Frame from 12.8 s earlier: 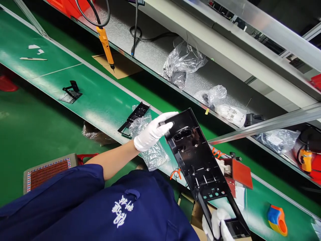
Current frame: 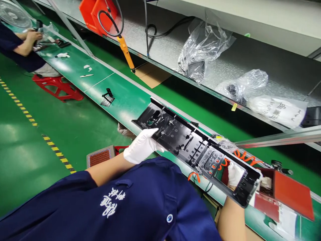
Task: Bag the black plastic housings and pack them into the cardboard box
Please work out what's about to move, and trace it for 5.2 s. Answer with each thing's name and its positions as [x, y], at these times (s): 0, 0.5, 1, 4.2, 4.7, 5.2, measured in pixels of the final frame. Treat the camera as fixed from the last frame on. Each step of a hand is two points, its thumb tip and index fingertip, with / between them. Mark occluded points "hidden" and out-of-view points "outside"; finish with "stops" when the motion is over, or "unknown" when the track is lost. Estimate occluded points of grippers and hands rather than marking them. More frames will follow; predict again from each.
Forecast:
black plastic housing: [193, 147] [197, 152] [182, 142] [170, 143] [171, 145] [181, 148]
left hand: [159, 130]/[162, 133] [164, 121]/[169, 112] [179, 116]/[181, 116] unknown

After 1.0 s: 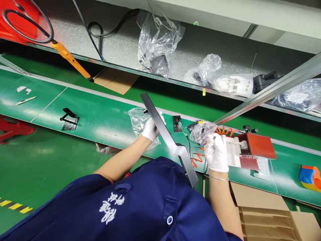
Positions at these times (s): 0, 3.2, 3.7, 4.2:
black plastic housing: [168, 139] [154, 146] [157, 146] [168, 145]
right hand: [212, 137]/[209, 136] [138, 95]/[151, 99] [143, 102]/[159, 92] [190, 143]/[190, 133]

